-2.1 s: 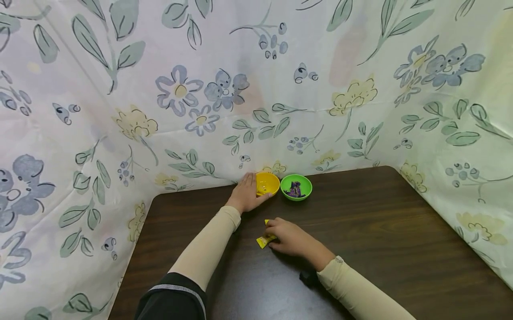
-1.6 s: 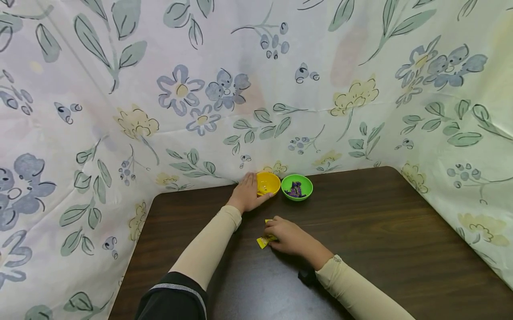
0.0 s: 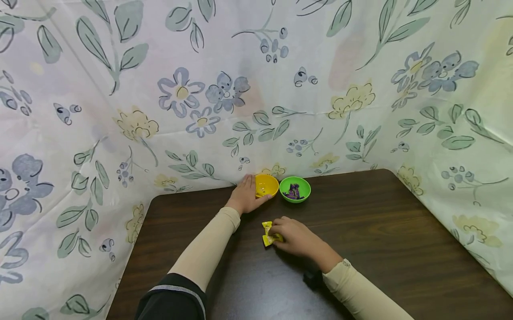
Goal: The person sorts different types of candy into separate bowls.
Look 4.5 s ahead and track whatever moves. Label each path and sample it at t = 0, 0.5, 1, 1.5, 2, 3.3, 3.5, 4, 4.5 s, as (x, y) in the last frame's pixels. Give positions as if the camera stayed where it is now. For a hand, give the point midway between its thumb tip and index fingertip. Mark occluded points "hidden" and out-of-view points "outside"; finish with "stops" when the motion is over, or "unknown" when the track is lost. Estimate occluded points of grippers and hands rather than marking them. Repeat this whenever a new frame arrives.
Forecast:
yellow wrapped candy: (272, 239) (274, 239) (275, 238) (277, 235) (279, 232) (279, 189) (276, 187) (269, 194) hidden
right hand: (271, 242) (273, 242) (275, 242) (277, 238) (279, 235) (279, 191) (276, 189) (273, 190) (273, 202)

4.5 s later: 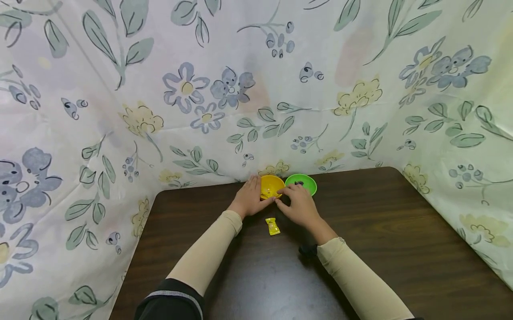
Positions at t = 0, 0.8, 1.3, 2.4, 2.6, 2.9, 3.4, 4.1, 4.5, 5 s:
yellow wrapped candy: (273, 227) (273, 227) (273, 227) (270, 226) (268, 227) (267, 229) (268, 233) (267, 238) (271, 240) (276, 238)
right hand: (277, 199) (280, 223) (280, 230) (270, 233) (268, 233) (268, 234) (270, 239) (269, 242) (273, 244) (279, 242)

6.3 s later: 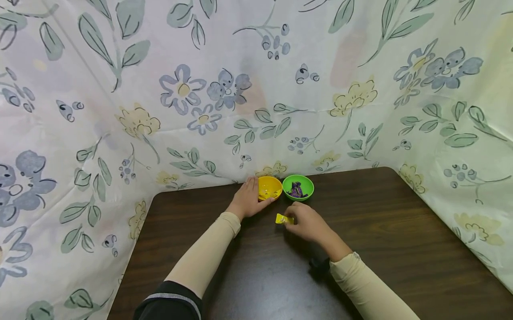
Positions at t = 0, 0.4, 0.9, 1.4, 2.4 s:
yellow wrapped candy: (284, 220) (289, 214) (290, 202) (283, 191) (275, 189)
right hand: (286, 223) (290, 218) (292, 206) (285, 196) (281, 187)

